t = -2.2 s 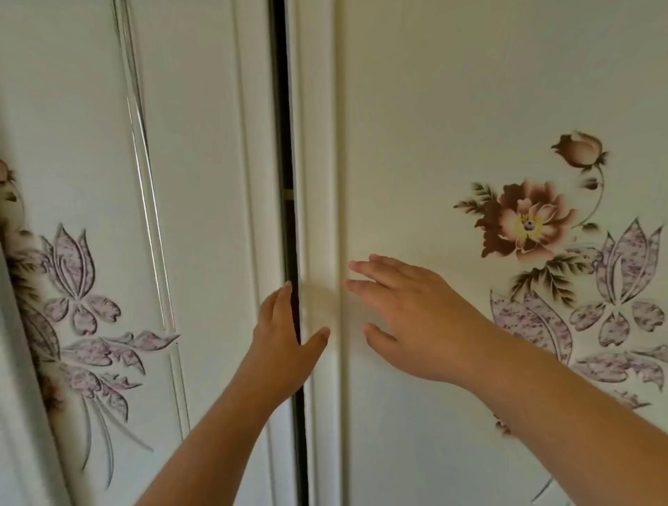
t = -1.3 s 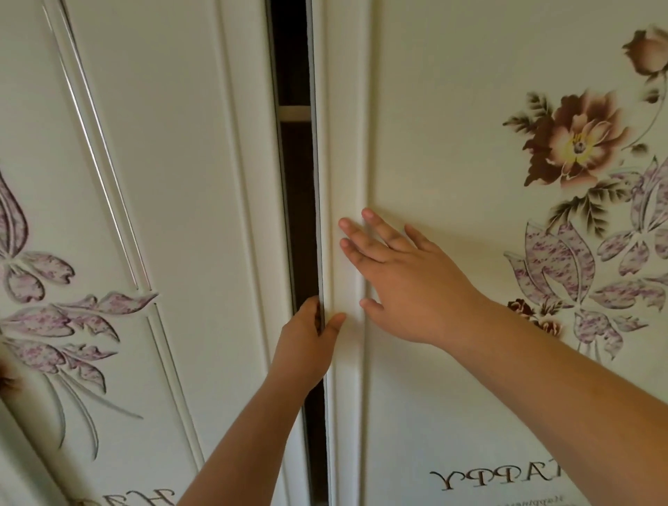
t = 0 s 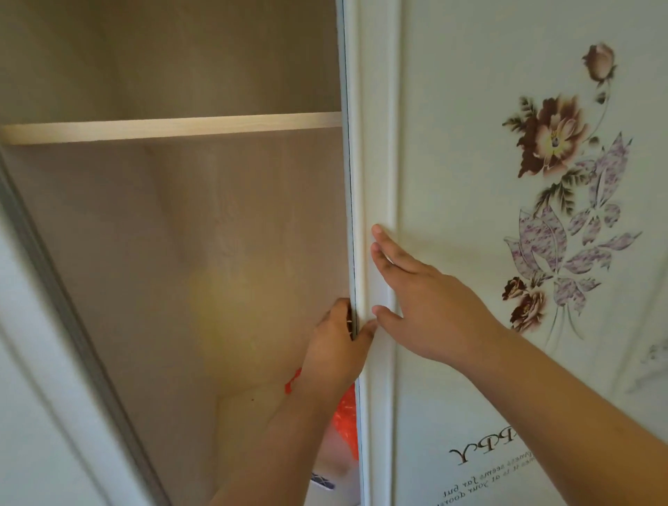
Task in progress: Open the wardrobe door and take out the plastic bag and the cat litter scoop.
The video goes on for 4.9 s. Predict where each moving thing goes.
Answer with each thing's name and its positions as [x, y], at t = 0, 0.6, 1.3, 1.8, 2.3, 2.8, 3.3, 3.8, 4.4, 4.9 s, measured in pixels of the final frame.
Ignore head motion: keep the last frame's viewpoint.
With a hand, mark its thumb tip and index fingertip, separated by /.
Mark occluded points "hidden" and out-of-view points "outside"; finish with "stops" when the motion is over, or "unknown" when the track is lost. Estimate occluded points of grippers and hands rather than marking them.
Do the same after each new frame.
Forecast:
white floral sliding wardrobe door: [517, 240] [500, 245] [489, 258] [482, 265] [278, 401] stops
red plastic bag: [344, 417] [344, 417] [344, 417] [344, 417] [344, 417] [344, 417] [344, 417] [344, 417] [184, 413] [114, 378]
left hand: [373, 319]/[355, 326] [363, 326]/[346, 327] [361, 328]/[339, 330] [359, 330]/[343, 330] [270, 356]/[272, 337] [121, 453]/[126, 434] [131, 497]/[133, 477] [180, 481]/[179, 474] [172, 474]/[174, 463] [165, 387]/[162, 377]
right hand: [373, 303]/[371, 237] [356, 311]/[364, 245] [348, 315]/[358, 246] [343, 319]/[361, 247] [297, 346]/[303, 307] [203, 423]/[213, 395] [212, 466]/[222, 440] [241, 458]/[251, 435] [228, 457]/[235, 455] [181, 407]/[185, 390]

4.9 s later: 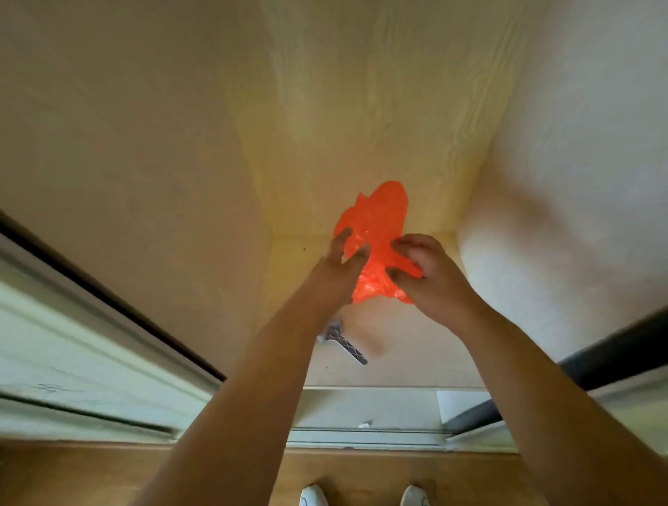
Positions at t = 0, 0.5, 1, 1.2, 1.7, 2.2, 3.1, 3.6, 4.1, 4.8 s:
red plastic bag: [378, 238] [392, 158] [432, 191] [425, 215] [422, 288] [416, 306] [385, 315] [357, 341] [302, 311] [268, 320]
left hand: [371, 242]/[354, 225] [364, 209]/[350, 154] [416, 307]/[429, 261] [364, 215]/[358, 217] [338, 182]/[347, 161] [417, 226]/[439, 207] [384, 212]/[383, 212] [380, 260]/[387, 179] [321, 261]/[312, 209] [262, 265]/[257, 272]
right hand: [387, 271]/[384, 249] [400, 241]/[395, 269] [464, 160]/[484, 116] [466, 197]/[456, 148] [507, 142]/[510, 142] [434, 137]/[416, 149] [367, 203]/[406, 151] [358, 215]/[348, 210] [304, 252]/[288, 250] [323, 335]/[324, 322]

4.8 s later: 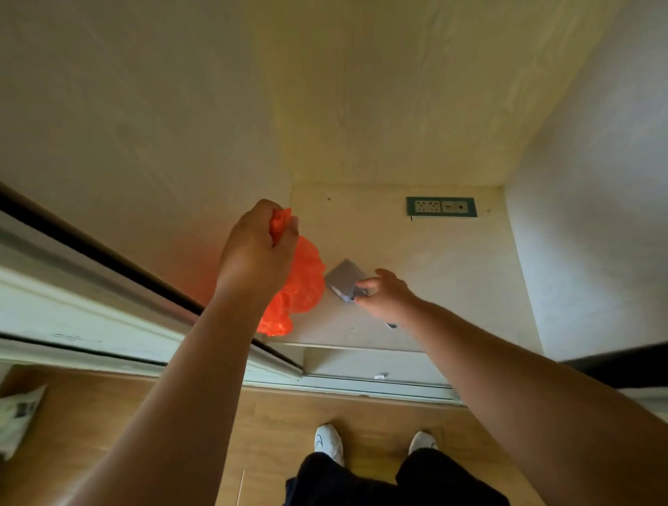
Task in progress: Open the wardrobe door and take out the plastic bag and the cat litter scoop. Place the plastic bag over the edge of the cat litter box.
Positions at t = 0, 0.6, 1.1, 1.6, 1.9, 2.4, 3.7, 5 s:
red plastic bag: [295, 280] [285, 283] [294, 283] [306, 272] [319, 254] [471, 285] outside hidden
grey cat litter scoop: [350, 284] [351, 284] [352, 285] [373, 252] [404, 194] outside hidden hidden
left hand: [291, 216]/[284, 224] [280, 229]/[273, 234] [291, 230]/[286, 237] [302, 205]/[296, 204] [322, 180]/[314, 178] [499, 202]/[496, 194] unknown
right hand: [354, 296]/[354, 281] [352, 326]/[361, 314] [366, 327]/[372, 327] [386, 275]/[403, 280] [428, 237]/[422, 264] [651, 266]/[599, 281] unknown

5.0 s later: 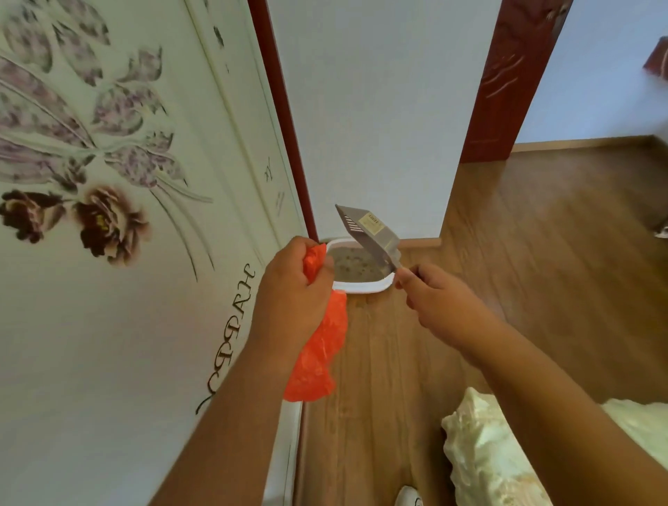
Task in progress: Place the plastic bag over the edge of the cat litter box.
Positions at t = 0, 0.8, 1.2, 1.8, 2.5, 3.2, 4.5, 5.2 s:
red plastic bag: [318, 339] [353, 224] [336, 186] [357, 155] [338, 178] [344, 202] [355, 274] [367, 267]
grey cat litter scoop: [372, 237] [394, 166] [372, 139] [375, 123] [358, 149] [364, 181] [368, 247] [370, 237]
left hand: [329, 254]/[324, 250] [362, 169]/[359, 166] [348, 137]/[345, 137] [359, 119]/[356, 119] [344, 150]/[343, 151] [347, 181]/[346, 180] [364, 253]/[362, 253] [369, 257]/[366, 243]
right hand: [398, 265]/[396, 288] [412, 180]/[410, 198] [387, 151]/[384, 166] [389, 130]/[389, 144] [368, 153]/[367, 165] [372, 186]/[372, 197] [374, 253]/[375, 259] [368, 254]/[371, 252]

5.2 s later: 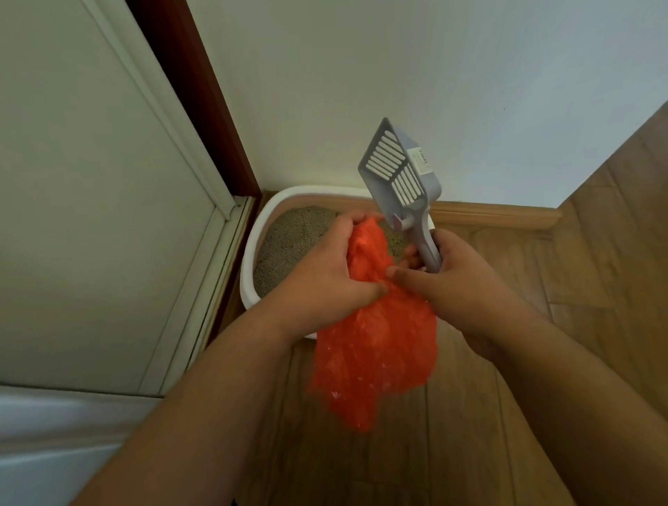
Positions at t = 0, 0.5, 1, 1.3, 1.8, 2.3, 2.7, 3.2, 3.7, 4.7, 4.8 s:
red plastic bag: [374, 329] [375, 330] [355, 341] [372, 317] [392, 330] [402, 337] [382, 331] [386, 339] [421, 344] stops
grey cat litter scoop: [405, 186] [441, 183] [418, 173] [459, 165] [468, 158] [463, 151] [458, 155] [488, 160] [504, 164] [492, 152] [494, 154]
left hand: [390, 283]/[384, 212] [345, 245]/[342, 220] [383, 279]/[394, 233] [357, 263]/[360, 257] [377, 306]/[378, 270] [368, 269]/[372, 246] [373, 278]/[381, 248] [346, 314]/[336, 306] [385, 352]/[391, 323] [368, 346]/[381, 334] [369, 344]/[378, 332]
right hand: [385, 267]/[400, 256] [440, 259]/[445, 242] [391, 262]/[409, 255] [451, 256]/[452, 250] [444, 247]/[446, 242] [401, 230]/[427, 240] [394, 257]/[404, 243] [450, 268]/[445, 245] [459, 260]/[454, 245] [457, 239]/[455, 248] [453, 239]/[453, 249]

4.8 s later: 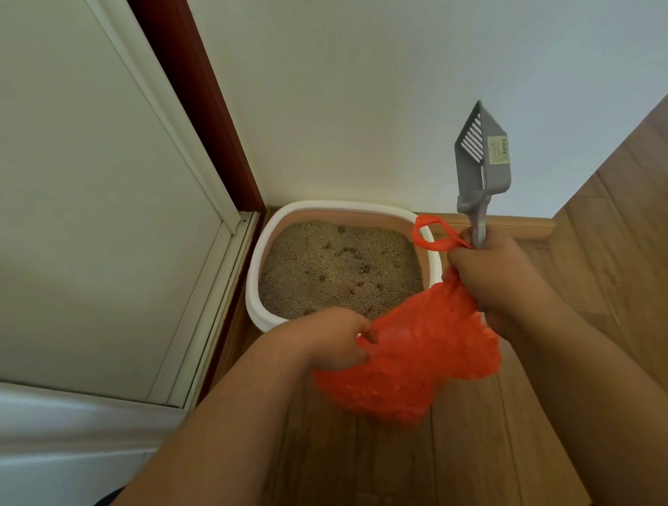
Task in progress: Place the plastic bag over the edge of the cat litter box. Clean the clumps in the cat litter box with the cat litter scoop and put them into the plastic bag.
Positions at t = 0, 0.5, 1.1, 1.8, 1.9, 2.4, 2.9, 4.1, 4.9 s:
red plastic bag: [417, 346] [386, 342] [369, 348] [384, 391] [385, 391] [381, 389] [387, 377] [386, 368] [362, 356]
grey cat litter scoop: [482, 167] [423, 181] [371, 256] [414, 309] [414, 307] [412, 316] [387, 311] [385, 282] [350, 257]
left hand: [371, 348]/[380, 338] [347, 310]/[387, 280] [344, 348]/[367, 266] [324, 393]/[306, 323] [314, 418]/[309, 334] [312, 410]/[306, 334] [312, 391]/[320, 308] [318, 373]/[322, 302] [309, 359]/[307, 293]
right hand: [448, 245]/[448, 255] [388, 273]/[424, 238] [395, 325]/[387, 295] [444, 397]/[440, 330] [445, 398]/[440, 330] [442, 401]/[440, 327] [421, 345]/[427, 335] [401, 281]/[396, 289] [359, 264]/[353, 267]

